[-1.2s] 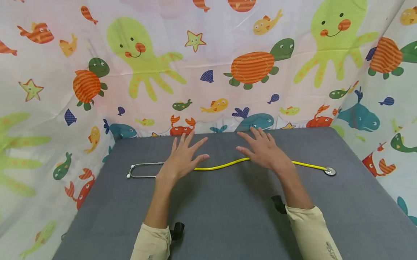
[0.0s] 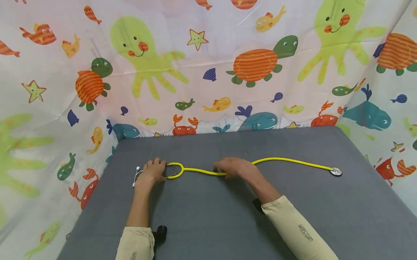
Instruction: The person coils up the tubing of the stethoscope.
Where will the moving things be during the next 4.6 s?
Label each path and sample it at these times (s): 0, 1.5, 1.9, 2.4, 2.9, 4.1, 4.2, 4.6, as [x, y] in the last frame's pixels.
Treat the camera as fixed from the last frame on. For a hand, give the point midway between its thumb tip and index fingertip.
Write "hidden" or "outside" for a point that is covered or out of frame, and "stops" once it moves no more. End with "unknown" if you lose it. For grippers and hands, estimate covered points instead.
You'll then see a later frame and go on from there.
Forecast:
yellow stethoscope: [212, 173] [242, 128] [239, 141] [227, 158] [232, 164] [233, 178] [234, 178] [232, 167]
left hand: [168, 170] [204, 140] [211, 142] [226, 155] [228, 158] [228, 162] [229, 162] [223, 154]
right hand: [222, 175] [257, 135] [244, 148] [227, 152] [223, 150] [233, 151] [234, 148] [238, 140]

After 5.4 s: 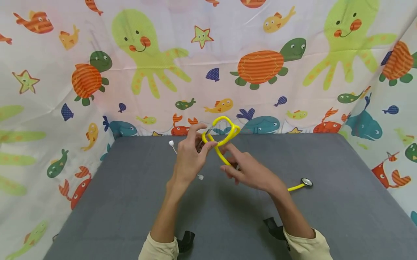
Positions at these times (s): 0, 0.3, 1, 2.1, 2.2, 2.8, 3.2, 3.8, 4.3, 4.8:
yellow stethoscope: [224, 141] [225, 143] [238, 164] [245, 176] [243, 176] [244, 167] [227, 142] [219, 137] [212, 133] [225, 154]
left hand: [214, 136] [215, 138] [230, 156] [235, 173] [234, 172] [228, 163] [213, 143] [206, 137] [206, 137] [223, 149]
right hand: [221, 163] [227, 171] [241, 148] [244, 150] [245, 150] [251, 141] [238, 145] [222, 157] [219, 162] [231, 155]

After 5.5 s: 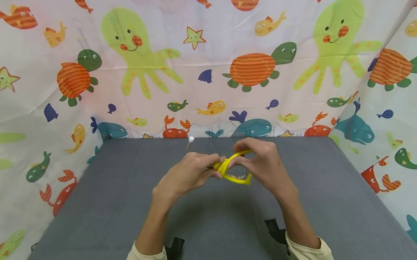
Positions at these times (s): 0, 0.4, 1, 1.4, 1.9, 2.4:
yellow stethoscope: [225, 170] [227, 170] [230, 164] [226, 153] [211, 136] [214, 147]
left hand: [224, 174] [225, 175] [229, 167] [220, 152] [205, 136] [214, 148]
right hand: [232, 159] [237, 157] [241, 151] [232, 151] [220, 165] [226, 171]

